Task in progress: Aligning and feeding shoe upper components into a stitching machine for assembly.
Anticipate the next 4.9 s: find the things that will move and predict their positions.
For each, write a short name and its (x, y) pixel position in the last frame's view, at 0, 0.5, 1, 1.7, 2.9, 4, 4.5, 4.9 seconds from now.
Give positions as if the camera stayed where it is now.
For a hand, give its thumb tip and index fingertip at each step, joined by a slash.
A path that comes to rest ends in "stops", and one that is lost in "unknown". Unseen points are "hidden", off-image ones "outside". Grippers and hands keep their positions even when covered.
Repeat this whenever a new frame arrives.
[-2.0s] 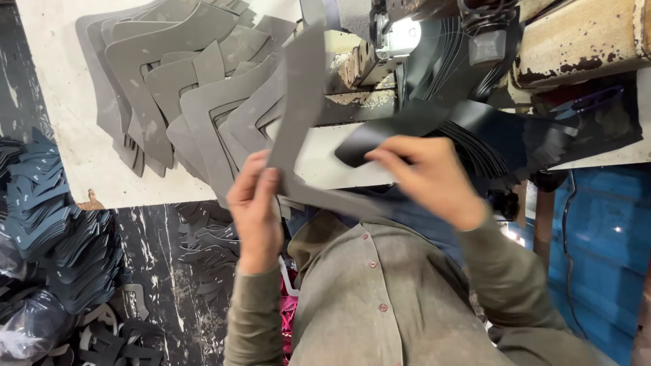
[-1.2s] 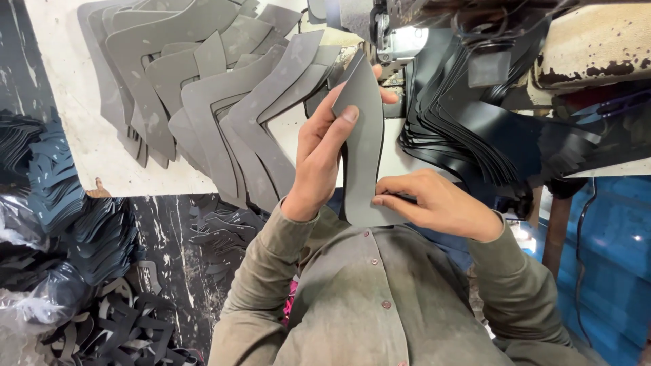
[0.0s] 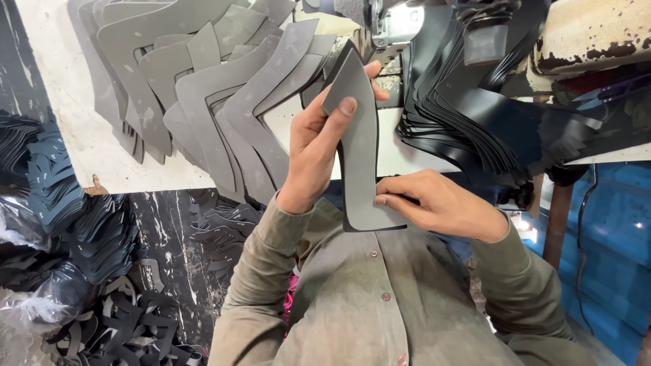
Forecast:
grey L-shaped lining piece: (359, 163) (344, 144) (335, 132) (354, 122) (356, 75) (366, 59) (361, 46) (355, 40)
black leather upper piece: (348, 222) (336, 73) (322, 56) (334, 57) hidden (338, 58) (329, 65) (329, 46)
left hand: (351, 103)/(371, 78) (360, 84)/(359, 51) (354, 53)/(349, 30) (373, 50)/(361, 17) (365, 94)/(352, 50) (360, 46)/(355, 4) (358, 59)/(351, 18) (358, 58)/(354, 19)
right hand: (379, 205)/(377, 200) (341, 182)/(342, 179) (340, 171)/(338, 167) (370, 147)/(367, 144) (381, 93)/(385, 88) (381, 95)/(375, 94) (378, 95)/(368, 97) (381, 69)/(370, 73)

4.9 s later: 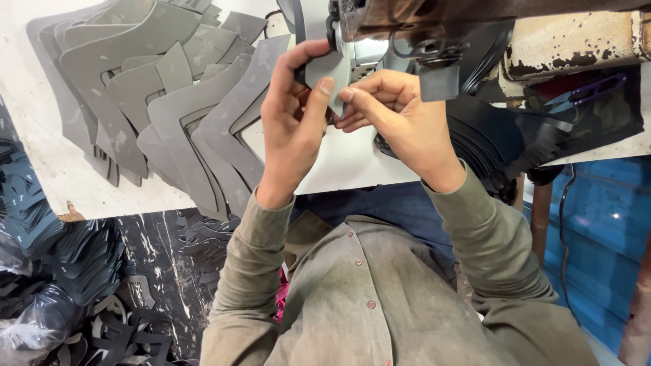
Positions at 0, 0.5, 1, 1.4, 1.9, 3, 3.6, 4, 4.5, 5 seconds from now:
grey L-shaped lining piece: (325, 66) (309, 16) hidden hidden hidden hidden hidden hidden hidden hidden
black leather upper piece: (301, 73) (292, 27) hidden hidden hidden hidden hidden hidden hidden hidden
grey L-shaped lining piece: (212, 127) (212, 127) (224, 127) (187, 148) (308, 192) (319, 152) (328, 148) (325, 102) (358, 87) (343, 99)
black leather upper piece: hidden hidden (470, 95) (391, 115) hidden (301, 82) (304, 88) (361, 156) (371, 115) (310, 83)
left hand: (330, 83)/(323, 46) (318, 30)/(304, 0) (233, 138)/(204, 126) (194, 163)/(202, 164) (272, 142)/(308, 128) (323, 80)/(320, 72) (333, 79)/(322, 55) (343, 139)/(325, 104) (334, 79)/(321, 55) (330, 76)/(323, 50)
right hand: (354, 92)/(344, 96) (411, 75)/(401, 74) (481, 93)/(488, 94) (403, 137)/(398, 130) (341, 217)/(340, 211) (321, 187)/(322, 184) (348, 163)/(344, 160) (356, 118)/(356, 114) (382, 84)/(393, 75) (355, 121)/(349, 121)

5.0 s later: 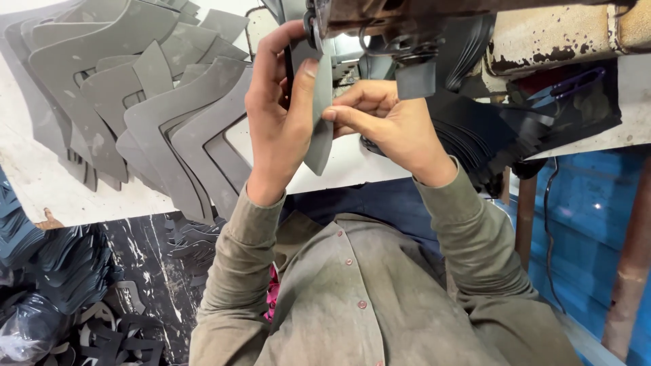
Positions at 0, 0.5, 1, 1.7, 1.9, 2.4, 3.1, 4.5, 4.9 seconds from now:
grey L-shaped lining piece: (320, 86) (310, 75) (296, 26) hidden hidden hidden hidden hidden hidden
black leather upper piece: (289, 71) (281, 85) (282, 30) hidden hidden hidden hidden hidden hidden
grey L-shaped lining piece: (186, 137) (186, 137) (186, 137) (207, 137) (193, 142) (275, 153) (316, 170) (298, 144) (299, 142)
black leather upper piece: hidden hidden hidden (450, 92) (387, 110) (350, 160) (293, 235) (273, 90) (274, 91)
left hand: (309, 64)/(301, 36) (310, 97)/(301, 56) (313, 27)/(310, 11) (213, 154)/(186, 135) (200, 150)/(187, 138) (268, 161)/(279, 150) (314, 108)/(313, 76) (309, 89)/(296, 50) (311, 85)/(298, 49)
right hand: (337, 111)/(331, 111) (334, 100)/(326, 104) (348, 74)/(336, 71) (465, 87)/(467, 79) (412, 126)/(402, 116) (303, 191)/(303, 184) (329, 213)/(329, 213) (307, 178)/(307, 176) (310, 177)/(310, 172)

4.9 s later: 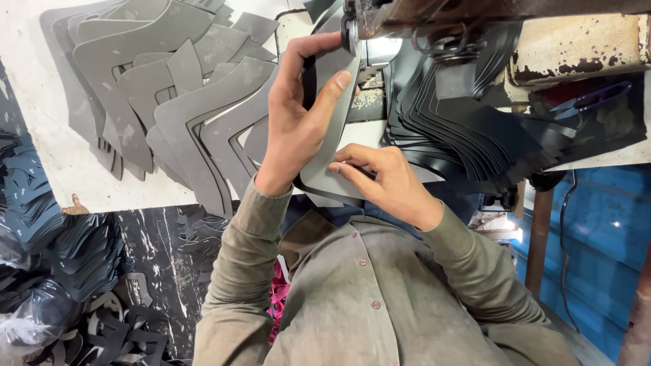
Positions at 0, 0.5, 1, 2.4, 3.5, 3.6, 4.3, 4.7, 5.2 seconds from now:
grey L-shaped lining piece: (332, 132) (336, 125) (355, 118) (365, 73) (343, 3) outside (296, 30) hidden hidden
black leather upper piece: (309, 81) (316, 91) (324, 81) (328, 80) (320, 22) (317, 18) (281, 25) hidden hidden
stack of black leather pieces: (439, 114) (439, 114) (439, 114) (439, 114) (439, 114) (439, 114) (439, 114) (423, 172) (426, 172)
left hand: (347, 77)/(337, 40) (350, 90)/(343, 49) (356, 70)/(343, 35) (352, 75)/(343, 31) (345, 19)/outside (340, 17)/outside (327, 49)/(313, 34) (396, 189)/(377, 163) (382, 180)/(377, 161)
right hand: (337, 169)/(336, 164) (343, 168)/(343, 167) (368, 144)/(364, 140) (376, 109)/(368, 105) (389, 90)/(381, 94) (415, 98)/(406, 99) (435, 169)/(482, 106) (416, 183)/(457, 126) (413, 204)/(418, 167)

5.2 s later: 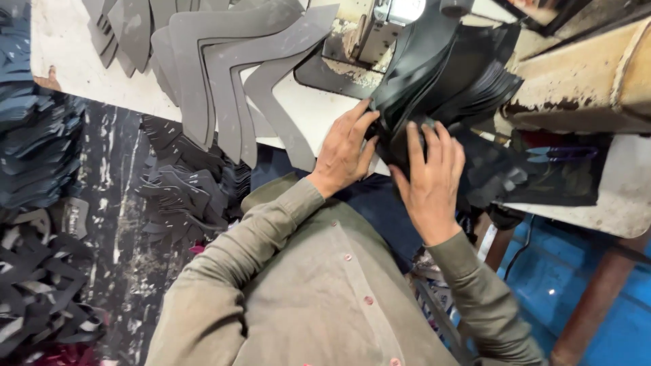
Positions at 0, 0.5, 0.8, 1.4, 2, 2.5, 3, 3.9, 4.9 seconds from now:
stack of black leather pieces: (422, 102) (445, 90) (436, 76) (423, 49) stops
grey L-shaped lining piece: (259, 86) (259, 86) (259, 86) (260, 90) (313, 106) (327, 125) (339, 86) (322, 75) (339, 71)
black leather upper piece: hidden hidden (419, 112) (393, 104) (346, 134) (298, 164) (324, 37) outside (333, 11)
left hand: (372, 142)/(374, 115) (402, 144)/(420, 108) (309, 101)/(306, 67) (253, 75)/(258, 64) (292, 97)/(298, 93) (329, 54)/(351, 35) (344, 34)/(353, 0) outside (364, 16)/outside
right hand: (393, 168)/(411, 124) (402, 177)/(427, 124) (421, 120)/(439, 116) (389, 120)/(385, 121) (317, 131)/(317, 127) (328, 156)/(326, 154) (308, 127)/(305, 126) (316, 102)/(315, 97) (347, 86)/(351, 79)

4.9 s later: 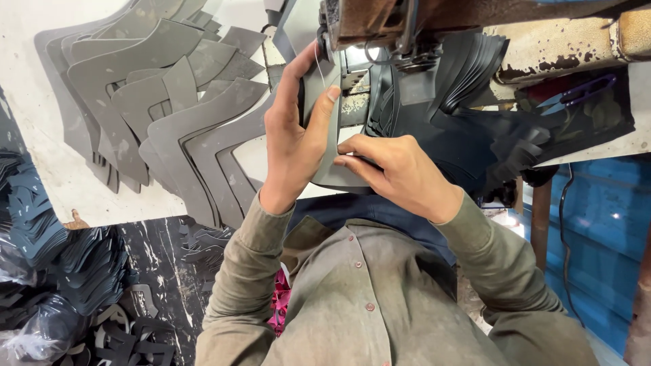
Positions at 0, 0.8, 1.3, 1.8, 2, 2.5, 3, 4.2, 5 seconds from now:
grey L-shaped lining piece: (328, 137) (327, 104) (345, 84) (332, 95) (330, 84) (315, 79) (285, 21) hidden hidden
black leather upper piece: (301, 102) (353, 145) (355, 110) (302, 85) (303, 94) (291, 85) (278, 44) hidden hidden
grey L-shaped lining piece: hidden hidden hidden hidden hidden hidden hidden (272, 142) (327, 162)
black leather upper piece: hidden hidden hidden hidden hidden hidden hidden (319, 144) (350, 126)
left hand: (333, 92)/(317, 47) (340, 131)/(321, 99) (323, 76)/(310, 43) (321, 78)/(311, 47) (323, 87)/(316, 54) (318, 94)/(309, 62) (305, 38)/(298, 21) (260, 179)/(265, 171) (328, 125)/(328, 86)
right hand: (343, 164)/(344, 155) (358, 110)/(361, 103) (371, 81)/(388, 71) (347, 118)/(344, 121) (349, 115)/(344, 117) (341, 95)/(336, 97) (397, 93)/(393, 85) (317, 181)/(316, 176) (338, 208)/(331, 202)

